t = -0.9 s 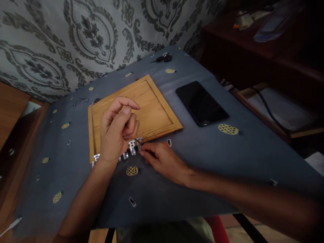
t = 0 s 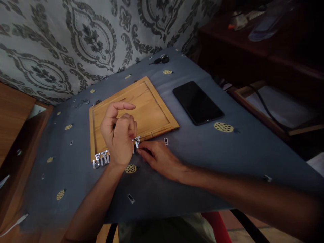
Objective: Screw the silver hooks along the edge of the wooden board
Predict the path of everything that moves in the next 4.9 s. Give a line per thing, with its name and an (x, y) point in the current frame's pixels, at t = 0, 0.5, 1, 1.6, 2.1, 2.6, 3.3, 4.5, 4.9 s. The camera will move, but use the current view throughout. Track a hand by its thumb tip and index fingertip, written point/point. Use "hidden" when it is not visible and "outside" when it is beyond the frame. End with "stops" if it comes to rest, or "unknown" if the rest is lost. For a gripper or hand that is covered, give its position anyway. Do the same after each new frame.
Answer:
yellow-handled screwdriver: (120, 129) (121, 130) (119, 131) (106, 134) (137, 192) (137, 231) (151, 130) (130, 120) (130, 119)
left hand: (131, 115)/(133, 110) (130, 114)/(131, 110) (117, 107)/(121, 114) (111, 119)/(113, 116) (112, 209)/(121, 208) outside (144, 208)/(140, 210) (96, 203)/(105, 203) (63, 137)/(66, 135)
right hand: (139, 150)/(141, 160) (139, 150)/(142, 161) (139, 151)/(141, 160) (138, 150)/(140, 158) (137, 167)/(133, 157) unknown

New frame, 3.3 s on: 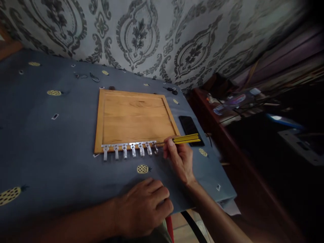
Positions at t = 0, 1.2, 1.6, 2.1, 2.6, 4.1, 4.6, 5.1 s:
yellow-handled screwdriver: (180, 140) (147, 122) stops
silver metal hook: (82, 76) (82, 76) (82, 76) (82, 76) (82, 76) (80, 74) (77, 77) (83, 105)
left hand: (162, 208)/(161, 210) (151, 200)/(156, 201) (61, 102)/(66, 102) (51, 101)/(57, 84) (69, 89)/(64, 81) (78, 78)/(74, 72) (73, 79)/(73, 81) (78, 105)/(77, 106)
right hand: (168, 139)/(164, 147) (160, 124)/(159, 121) (157, 177)/(152, 178) (154, 173)/(149, 173) (154, 173)/(150, 173) unknown

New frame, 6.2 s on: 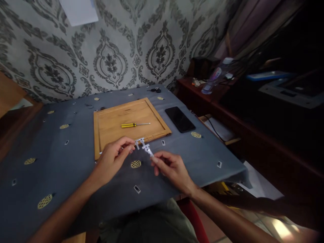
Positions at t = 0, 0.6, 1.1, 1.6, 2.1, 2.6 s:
silver metal hook: (148, 151) (151, 140) (150, 139) (150, 138) (153, 136) (155, 136)
left hand: (133, 146)/(135, 145) (123, 142)/(124, 142) (122, 143)/(125, 141) stops
right hand: (150, 157)/(151, 165) (150, 143)/(151, 148) (149, 142)/(151, 148) (150, 142)/(152, 148) (153, 139)/(154, 147) (155, 138)/(156, 146)

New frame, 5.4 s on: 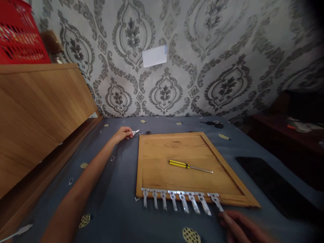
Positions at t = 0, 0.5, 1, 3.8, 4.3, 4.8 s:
silver metal hook: hidden (223, 213) (221, 227) (222, 209) stops
silver metal hook: (135, 132) (136, 146) (172, 191) hidden (123, 158) (123, 158)
left hand: (135, 131)/(135, 131) (132, 147)/(131, 148) (163, 187)/(159, 188) unknown

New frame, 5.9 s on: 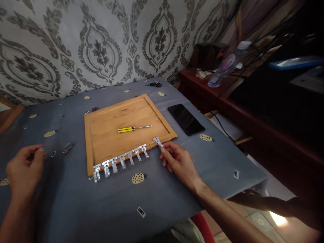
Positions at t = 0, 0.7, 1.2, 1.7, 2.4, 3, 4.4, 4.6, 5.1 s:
silver metal hook: (159, 143) (162, 143) (157, 153) (173, 151) stops
silver metal hook: (68, 148) (68, 148) (68, 148) (68, 150) (70, 171) (60, 176) (155, 147) stops
left hand: (43, 150)/(44, 148) (45, 150)/(48, 147) (56, 149)/(59, 146) (64, 153)/(66, 154) (60, 176)/(63, 176) (56, 184)/(59, 174) (138, 141)/(144, 140) (140, 143)/(146, 142) (139, 145)/(147, 144)
right hand: (159, 147)/(160, 151) (158, 154)/(161, 152) (155, 169)/(156, 162) (174, 164)/(175, 156) (71, 170)/(67, 170) (63, 175)/(60, 179) (157, 152)/(158, 160) (156, 153)/(157, 160) (154, 152)/(156, 160)

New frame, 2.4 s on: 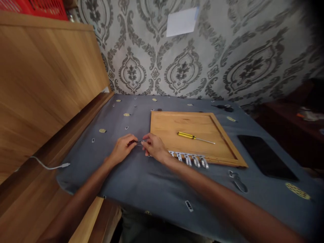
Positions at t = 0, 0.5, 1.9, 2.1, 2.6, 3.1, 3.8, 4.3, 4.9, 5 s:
silver metal hook: (140, 143) (135, 143) (220, 163) (218, 163) (215, 162) stops
left hand: (136, 143)/(138, 144) (133, 146)/(135, 141) (206, 149)/(210, 152) (207, 151)/(211, 154) (203, 153)/(211, 157) (201, 153)/(212, 158) (201, 153)/(214, 161) stops
right hand: (142, 143)/(142, 142) (140, 143)/(140, 144) (228, 168)/(225, 176) (225, 168)/(223, 176) (221, 167)/(220, 175) stops

